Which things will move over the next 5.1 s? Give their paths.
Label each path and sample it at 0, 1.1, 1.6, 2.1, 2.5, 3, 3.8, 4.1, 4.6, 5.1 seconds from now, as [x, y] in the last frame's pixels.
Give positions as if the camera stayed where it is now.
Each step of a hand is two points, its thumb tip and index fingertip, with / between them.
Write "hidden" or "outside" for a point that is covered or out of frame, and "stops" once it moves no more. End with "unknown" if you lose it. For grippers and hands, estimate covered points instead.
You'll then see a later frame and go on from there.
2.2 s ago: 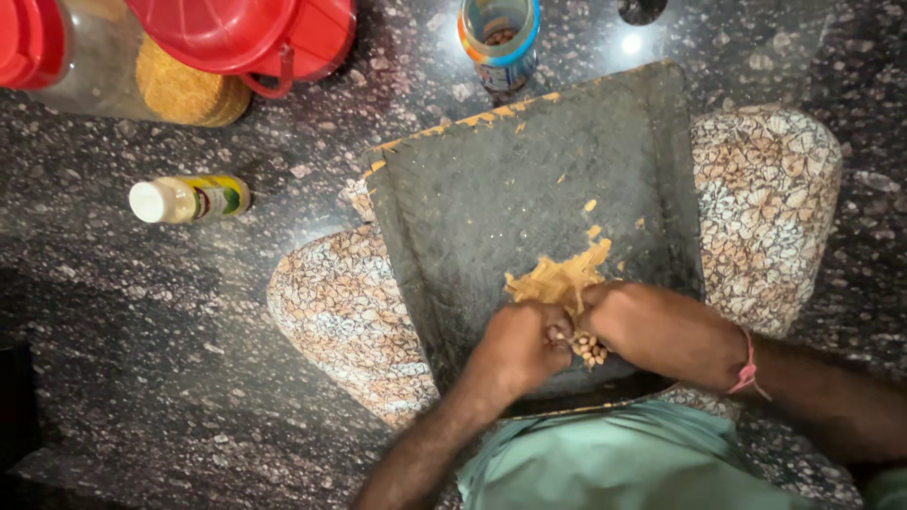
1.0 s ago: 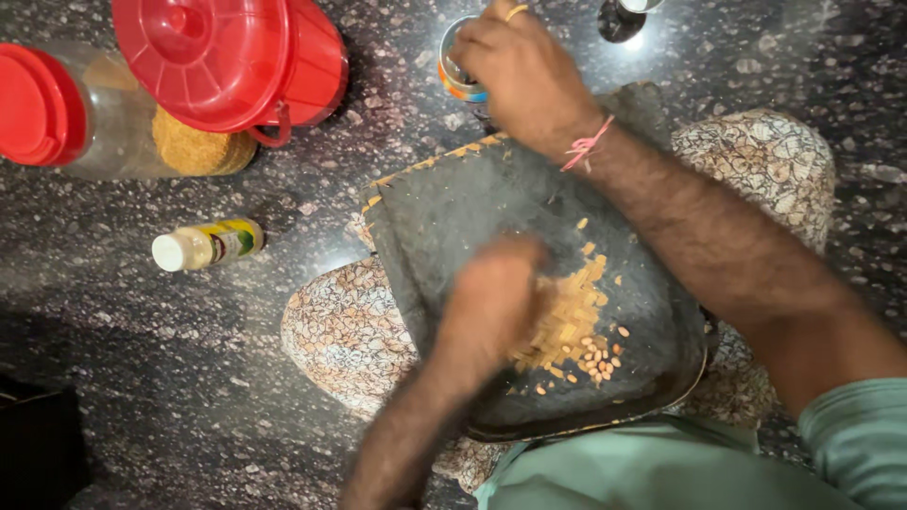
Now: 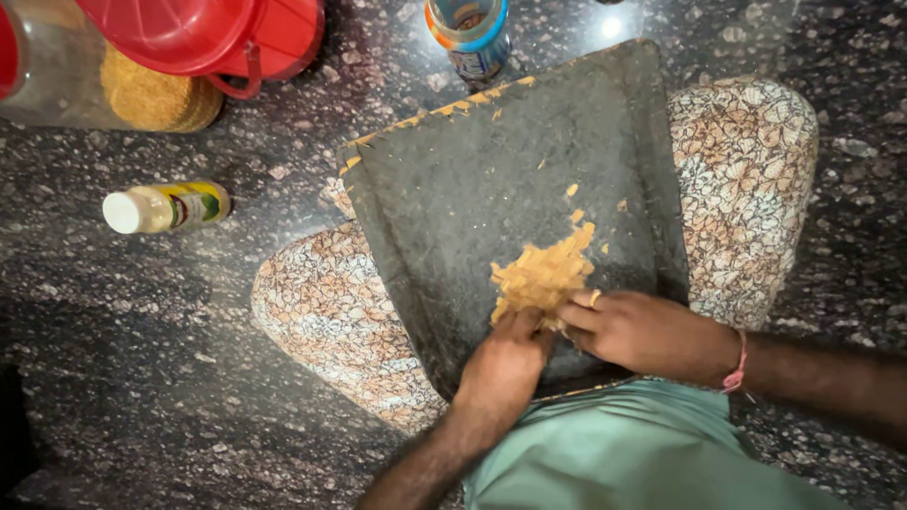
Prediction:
peanuts: [558, 326] [596, 326] [596, 326] [596, 326] [596, 326] [574, 335] [552, 340] [545, 342] [553, 335] [553, 335]
left hand: [534, 355]/[544, 336] [529, 355]/[526, 345] [451, 213]/[447, 202] outside [485, 185]/[451, 180] [542, 368]/[542, 313] [534, 341]/[529, 322] [539, 341]/[529, 328] [449, 64]/[433, 54] outside
right hand: [598, 356]/[574, 331] [535, 142]/[518, 127] [462, 27]/[433, 13] [477, 18]/outside [464, 73]/[446, 47] [610, 347]/[555, 288] [566, 332]/[558, 318] [569, 340]/[547, 327] [489, 78]/[482, 56] outside

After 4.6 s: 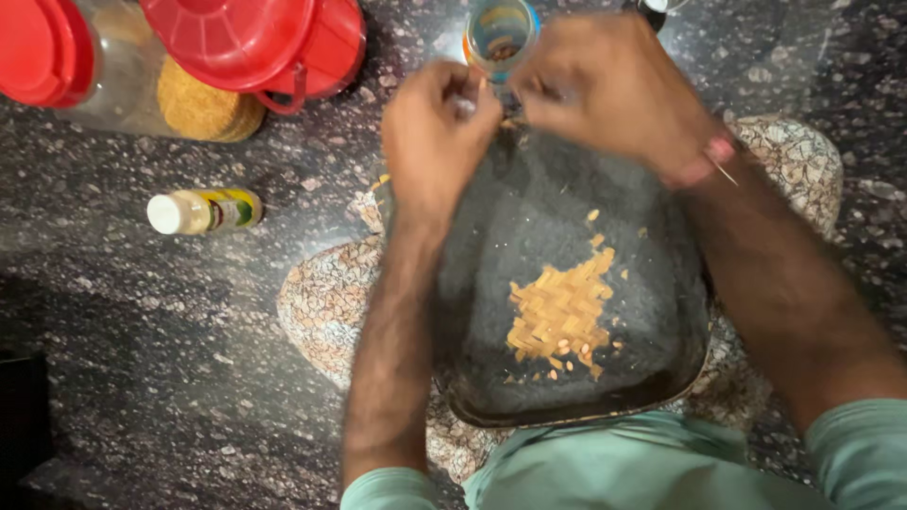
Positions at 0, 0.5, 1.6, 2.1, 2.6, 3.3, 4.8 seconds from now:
peanuts: [570, 354] [570, 354] [564, 354] [558, 343] [579, 326] [575, 326] [487, 19]
left hand: [487, 90]/[472, 79] [475, 25]/[462, 10] [558, 369]/[540, 333] [559, 358]/[551, 348] [562, 350]/[558, 324] [564, 342]/[562, 327] [484, 20]/[477, 14]
right hand: [525, 105]/[520, 85] [497, 22]/[482, 1] [580, 357]/[549, 330] [589, 354]/[583, 346] [618, 316]/[603, 303] [602, 335]/[590, 323] unknown

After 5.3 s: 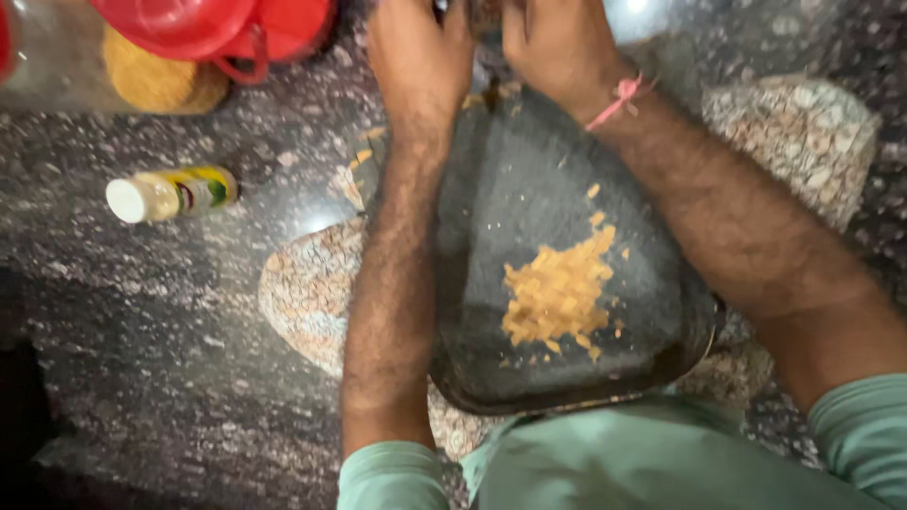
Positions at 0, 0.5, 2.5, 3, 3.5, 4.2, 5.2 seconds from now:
blue and orange plastic jar: [486, 20] [486, 20] [486, 20] outside outside outside outside
left hand: outside/[440, 0] [477, 152]/[462, 141] [457, 99]/[410, 88] [523, 1]/outside outside [518, 13]/outside [510, 18]/outside
right hand: [515, 2]/[517, 8] [508, 113]/[507, 107] unknown

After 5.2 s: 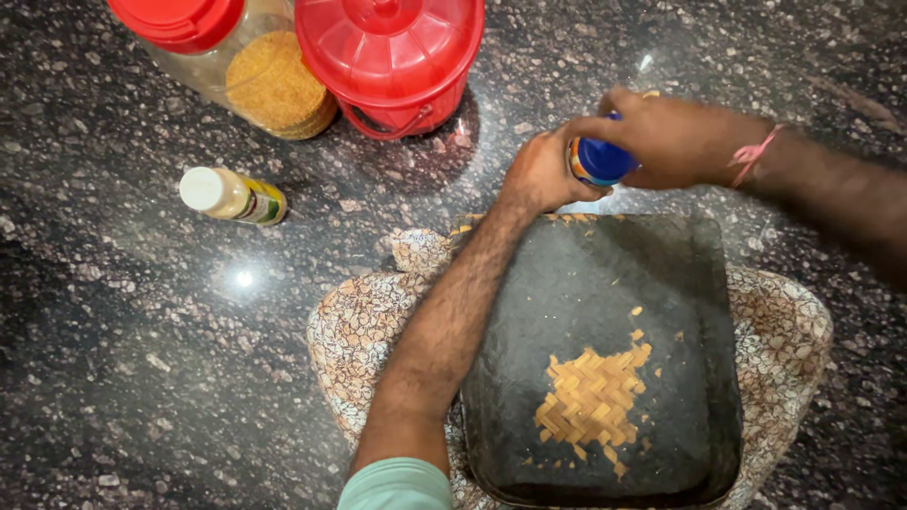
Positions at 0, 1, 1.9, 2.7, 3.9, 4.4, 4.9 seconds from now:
blue and orange plastic jar: [594, 167] [589, 167] [504, 91] [492, 55] hidden hidden hidden
dark blue jar lid: [607, 153] [597, 142] [514, 51] hidden hidden hidden hidden
small bottle with yellow label: [244, 198] [244, 198] [244, 198] [255, 201] [659, 370] [671, 342] [639, 339]
white bottle cap: [201, 188] [201, 188] [201, 188] [213, 185] [642, 358] [663, 333] [634, 331]
dark woven winnowing tray: [601, 357] [601, 357] [596, 350] [606, 320] stops
left hand: [604, 195]/[593, 127] [590, 173]/[588, 118] [531, 199]/[515, 213] [248, 175]/[193, 186] [684, 392]/[688, 360] [663, 356]/[653, 298] [667, 331]/[597, 306]
right hand: [603, 190]/[580, 126] [573, 159]/[593, 124] [505, 85]/[517, 20] [568, 165]/[596, 96] [622, 401]/[636, 331] [626, 352]/[679, 310] [606, 342]/[651, 303]

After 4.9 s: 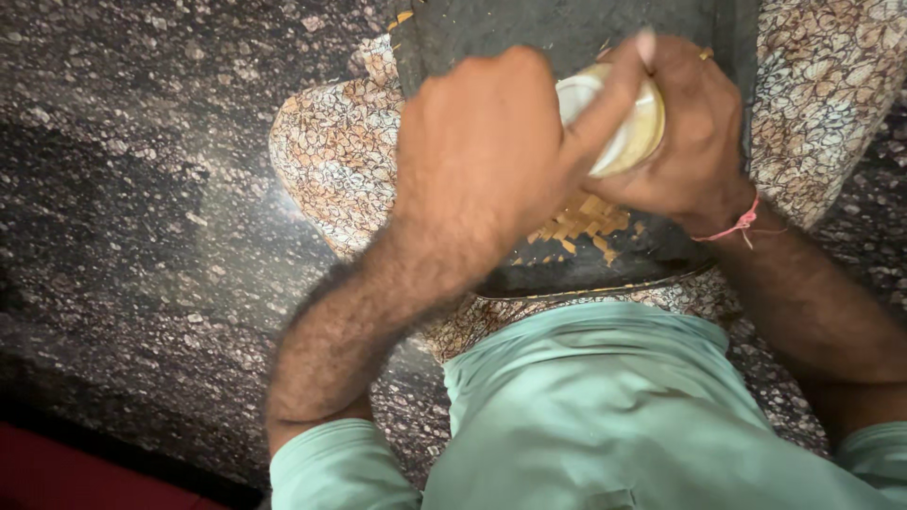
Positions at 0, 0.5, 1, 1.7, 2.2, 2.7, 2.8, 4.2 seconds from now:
small bottle with yellow label: [628, 125] [641, 91] [644, 113] [654, 110] [662, 122] [659, 112] [661, 107] [675, 72]
white bottle cap: [588, 119] [609, 86] [624, 108] [599, 68] outside [281, 121] [280, 117] [275, 109]
dark woven winnowing tray: [578, 68] [578, 68] [578, 68] [578, 68] [578, 68] [578, 68] [578, 68] [580, 113]
left hand: [633, 107]/[538, 92] [652, 110]/[578, 59] [642, 157]/[649, 30] [662, 61]/[565, 82] [315, 10]/outside [284, 121]/[262, 109] [285, 122]/[263, 109] [357, 40]/[409, 38]
right hand: [570, 141]/[625, 65] [578, 141]/[634, 64] [578, 139]/[641, 50] [588, 133]/[653, 50] [596, 168]/[663, 70] [580, 164]/[654, 44] [579, 163]/[651, 42] [605, 170]/[688, 18]

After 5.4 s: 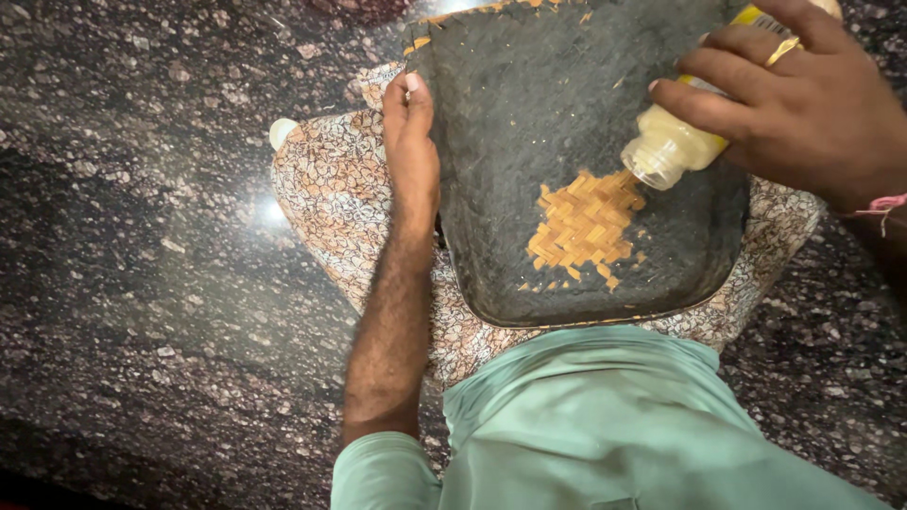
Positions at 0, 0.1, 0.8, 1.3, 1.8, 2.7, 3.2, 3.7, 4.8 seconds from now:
small bottle with yellow label: [713, 108] [708, 109] [697, 128] [724, 108] [705, 102] [696, 110] [683, 115] [684, 112] [713, 101]
left hand: [413, 84]/[426, 79] [414, 83]/[425, 76] [449, 98]/[399, 63] [523, 159]/[530, 142] [535, 183]/[530, 162] [654, 427]/[644, 427] [366, 278]/[384, 275] [320, 152]/[321, 167] [550, 344]/[511, 296]
right hand: [718, 122]/[657, 91] [714, 119]/[654, 94] [677, 156]/[669, 91] [660, 157]/[716, 61] [637, 149]/[701, 66] [631, 153]/[696, 70] [631, 157]/[684, 86] [647, 155]/[697, 99] [679, 132]/[716, 87]

